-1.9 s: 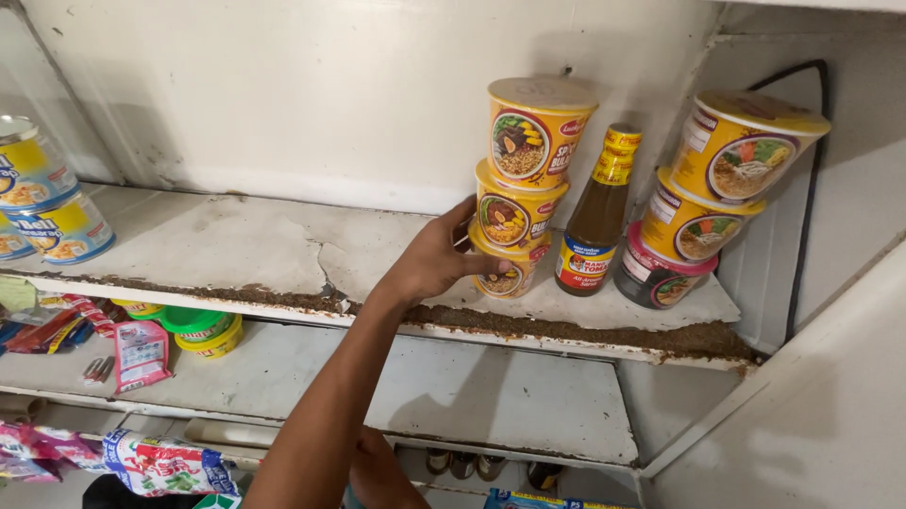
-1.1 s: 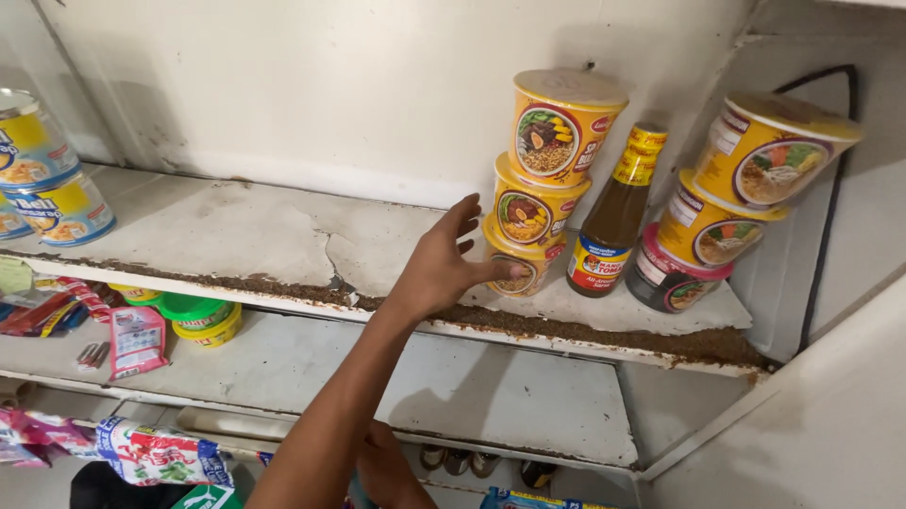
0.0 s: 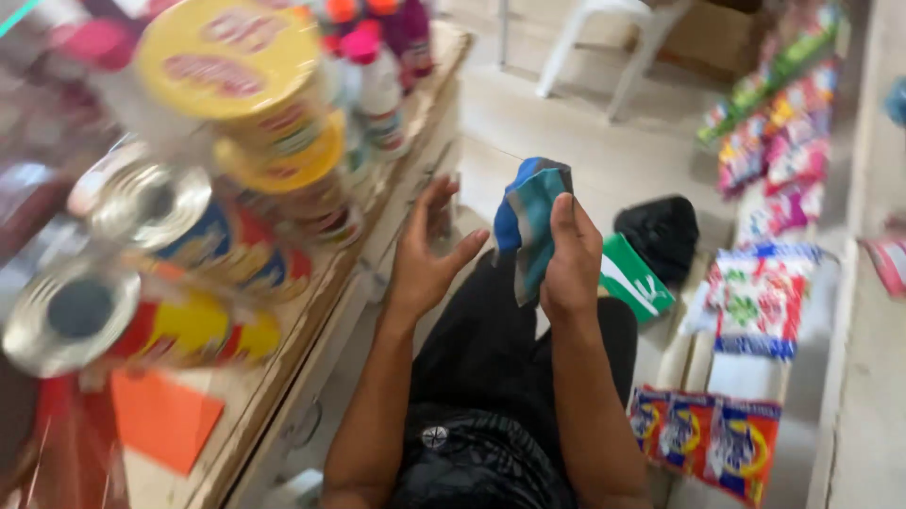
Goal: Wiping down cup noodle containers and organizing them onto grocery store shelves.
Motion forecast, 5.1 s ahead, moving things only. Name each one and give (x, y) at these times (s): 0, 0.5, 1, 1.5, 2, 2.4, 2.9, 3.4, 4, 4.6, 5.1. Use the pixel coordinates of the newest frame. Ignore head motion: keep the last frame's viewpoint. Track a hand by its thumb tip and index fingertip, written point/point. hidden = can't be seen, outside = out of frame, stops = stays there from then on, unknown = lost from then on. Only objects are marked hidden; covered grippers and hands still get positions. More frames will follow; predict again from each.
blue and gray cleaning cloth: (529, 219) (445, 248) (450, 254) (308, 294) (269, 285) (279, 273) (298, 273) (292, 272) (284, 288) (300, 281) (299, 287)
orange and white noodle cup: hidden hidden hidden (177, 187) (177, 187) (226, 159) (43, 66) (183, 85) (177, 95) (208, 91) outside
orange and white noodle cup: hidden (108, 164) (108, 164) (108, 164) (108, 164) (108, 164) (108, 164) (108, 164) (108, 164) (188, 161) outside
left hand: (492, 236)/(450, 177) (382, 217)/(349, 179) (357, 239)/(342, 206) outside (229, 202)/(201, 116) (280, 185)/(254, 140) (170, 106)/(87, 51) (275, 138)/(152, 57) (242, 109)/(145, 51) (272, 133)/(183, 63) (143, 44)/outside
right hand: (572, 201)/(545, 198) (472, 198)/(443, 209) (446, 206)/(453, 156) (296, 266)/(265, 185) (262, 264)/(225, 213) (268, 256)/(240, 209) (288, 256)/(262, 219) (276, 258)/(252, 223) (263, 268)/(238, 233) (281, 261)/(259, 227) (283, 272)/(266, 235)

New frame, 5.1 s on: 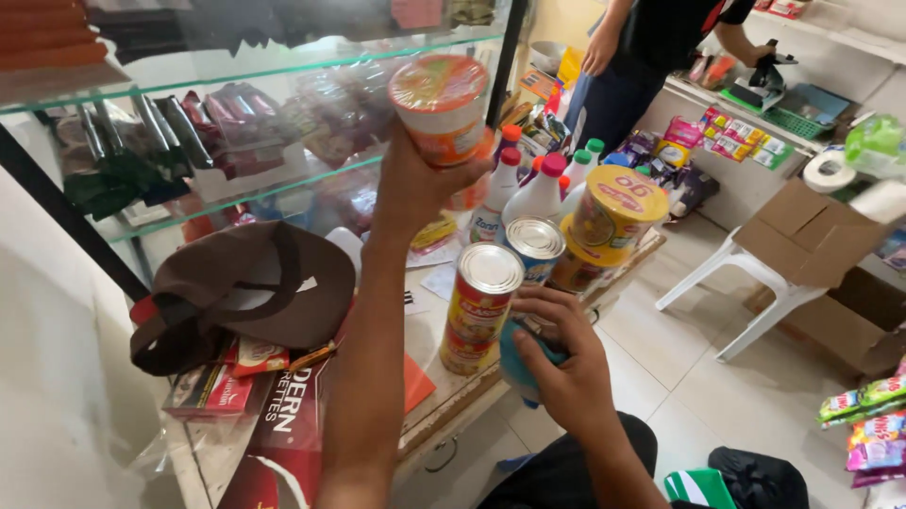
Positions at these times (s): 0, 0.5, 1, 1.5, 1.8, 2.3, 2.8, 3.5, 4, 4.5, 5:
blue and gray cleaning cloth: (524, 358) (542, 358) (572, 362) (582, 286) (595, 258) (702, 348) (784, 425) (807, 438) (772, 473) (765, 474) (758, 457)
yellow Lucky Me Go noodle cup: (617, 211) (617, 211) (617, 211) (617, 211) (595, 196) (719, 251) (709, 340) (774, 404) (758, 423) (768, 408) (747, 384)
orange and white noodle cup: (442, 109) (519, 134) (518, 142) (527, 136) (527, 136) (527, 136) hidden hidden hidden hidden hidden
orange and white noodle cup: (460, 173) (526, 214) (516, 217) (492, 222) stops
left hand: (483, 178)/(430, 123) (544, 206)/(494, 125) (538, 196)/(455, 98) (479, 324)/(489, 252) (512, 325)/(541, 301) (645, 323)/(617, 257) (664, 373)/(639, 331) (746, 466)/(714, 399) (733, 459)/(715, 413) (742, 425)/(723, 403) (724, 412)/(697, 372)
right hand: (517, 342)/(513, 311) (538, 339)/(539, 311) (570, 336)/(574, 310) (564, 254)/(627, 207) (560, 233)/(599, 200) (659, 328)/(725, 298) (839, 418)/(837, 401) (788, 462)/(900, 498) (719, 479)/(767, 470) (711, 455)/(745, 455) (724, 438)/(719, 448)

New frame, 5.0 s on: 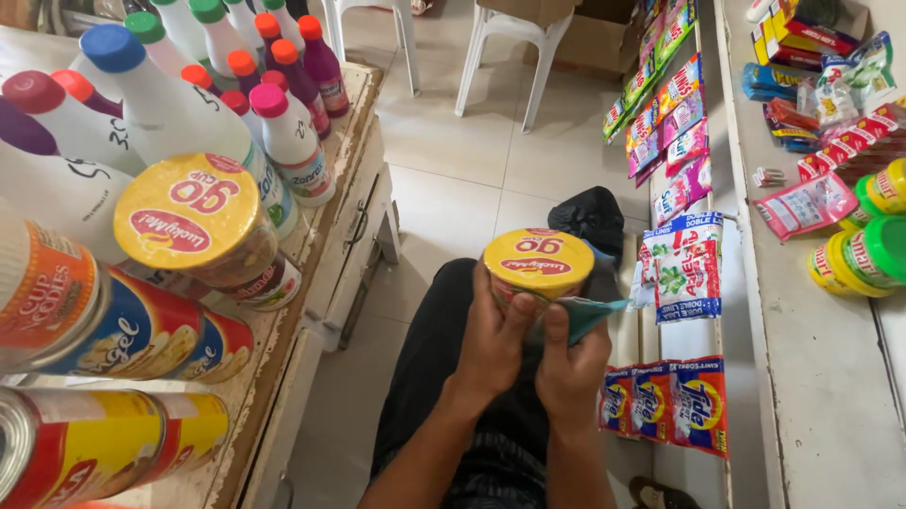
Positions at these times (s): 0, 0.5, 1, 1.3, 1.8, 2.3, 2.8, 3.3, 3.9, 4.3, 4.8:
blue and gray cleaning cloth: (587, 300) (573, 309) (534, 329) (589, 269) (615, 288) (640, 313) (589, 329) (573, 330) (612, 303) (577, 327) (581, 338)
yellow Lucky Me Go noodle cup: (537, 274) (523, 280) (492, 272) (535, 305) (554, 311) (573, 321) (545, 297) (548, 287) (560, 308) (553, 295) (552, 298)
left hand: (537, 296)/(506, 243) (519, 304)/(496, 244) (488, 300)/(466, 247) (515, 320)/(519, 269) (539, 321)/(529, 275) (547, 331)/(547, 286) (532, 312)/(522, 276) (517, 300)/(516, 269) (554, 336)/(530, 264) (546, 322)/(521, 259) (552, 324)/(521, 259)
right hand: (553, 304)/(556, 307) (528, 320)/(557, 287) (498, 322)/(514, 298) (608, 298)/(560, 294) (621, 340)/(584, 331) (625, 368)/(627, 335) (564, 363)/(557, 333) (560, 354)/(568, 316) (600, 357)/(591, 313) (563, 338)/(586, 293) (586, 332)/(578, 312)

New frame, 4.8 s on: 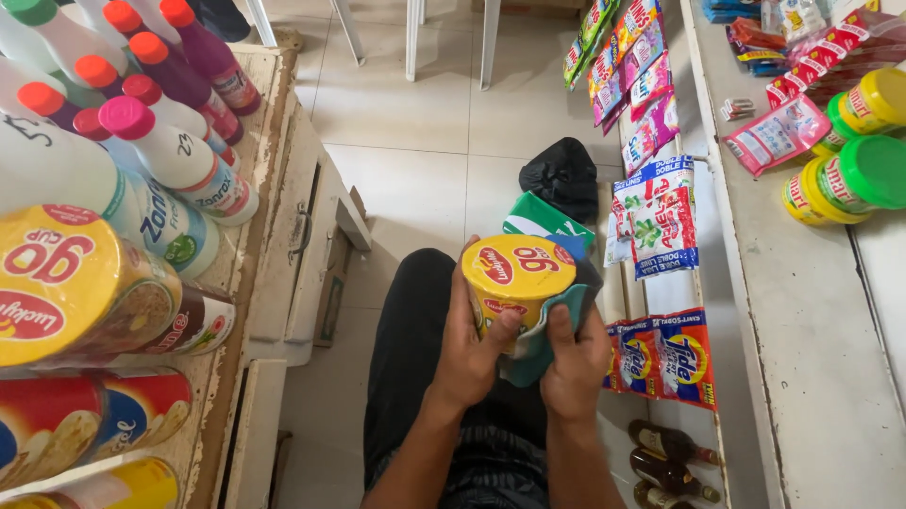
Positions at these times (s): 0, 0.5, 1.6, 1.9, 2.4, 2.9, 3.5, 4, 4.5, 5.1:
blue and gray cleaning cloth: (558, 314) (552, 294) (600, 283) (602, 281) (612, 309) (543, 291) (568, 266) (598, 278) (632, 333) (672, 364)
yellow Lucky Me Go noodle cup: (517, 283) (504, 269) (537, 307) (553, 325) (554, 312) (493, 270) (529, 292) (554, 309) (573, 338) (590, 360)
left hand: (519, 312)/(481, 241) (519, 300)/(463, 237) (526, 356)/(510, 246) (537, 393)/(531, 257) (547, 379)/(527, 246) (487, 294)/(466, 235) (533, 328)/(484, 243) (561, 351)/(527, 249) (570, 379)/(534, 256) (590, 413)/(554, 267)
right hand: (561, 309)/(553, 286) (534, 299)/(534, 285) (626, 335)/(645, 272) (641, 295)/(654, 252) (653, 291)/(638, 293) (530, 326)/(546, 278) (593, 299)/(562, 270) (647, 313)/(593, 270) (652, 388)/(643, 266) (739, 400)/(633, 266)

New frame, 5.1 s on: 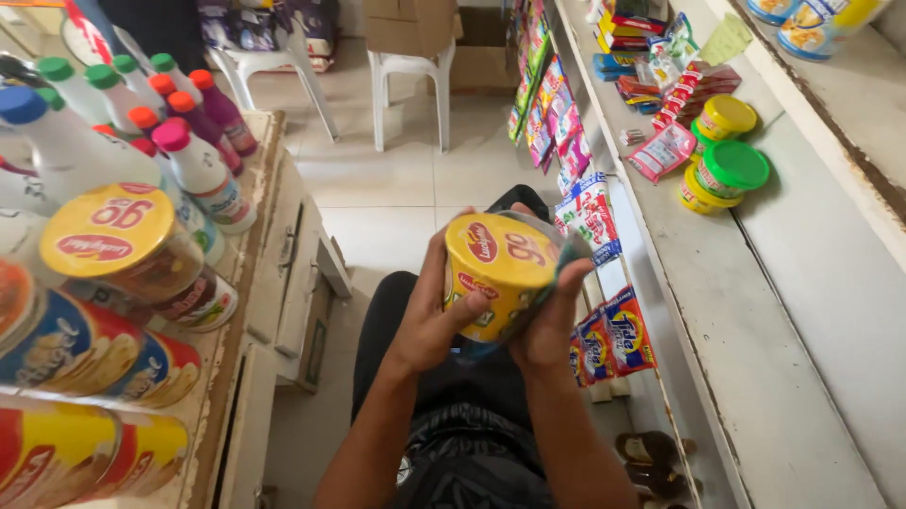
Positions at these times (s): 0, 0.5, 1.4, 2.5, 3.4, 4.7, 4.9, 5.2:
blue and gray cleaning cloth: (555, 266) (513, 250) (483, 297) (484, 290) (480, 305) (478, 305) (491, 271) (503, 267)
yellow Lucky Me Go noodle cup: (495, 269) (465, 265) (440, 253) (457, 263) (455, 274) (447, 272) (450, 275) (466, 278)
left hand: (492, 293)/(463, 208) (468, 298)/(420, 216) (460, 284)/(394, 217) (467, 294)/(415, 232) (482, 352)/(414, 238) (466, 311)/(410, 237) (470, 310)/(420, 243) (488, 321)/(430, 234)
right hand: (588, 267)/(525, 210) (546, 232)/(493, 200) (500, 309)/(512, 218) (490, 272)/(524, 221) (504, 285)/(501, 228) (479, 291)/(487, 252) (486, 295)/(491, 255) (516, 295)/(493, 264)

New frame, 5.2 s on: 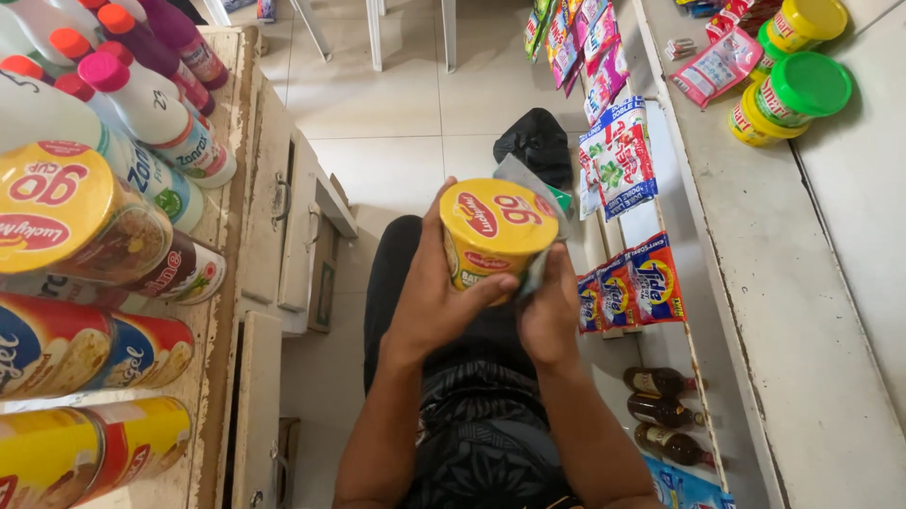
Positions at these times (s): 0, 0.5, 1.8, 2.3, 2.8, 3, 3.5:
blue and gray cleaning cloth: (538, 219) (566, 220) (390, 160) (452, 162) (430, 177) (406, 252) (432, 206)
yellow Lucky Me Go noodle cup: (495, 233) (517, 240) (357, 225) (402, 234) (386, 252) (343, 221) (370, 240)
left hand: (525, 285)/(454, 183) (552, 288)/(477, 188) (358, 260)/(311, 182) (385, 273)/(344, 176) (360, 295)/(358, 191) (363, 259)/(297, 187) (383, 283)/(324, 191)
right hand: (554, 252)/(525, 215) (582, 252)/(578, 193) (414, 199)/(399, 139) (490, 215)/(469, 172) (443, 246)/(461, 166) (398, 277)/(425, 191) (437, 256)/(454, 175)

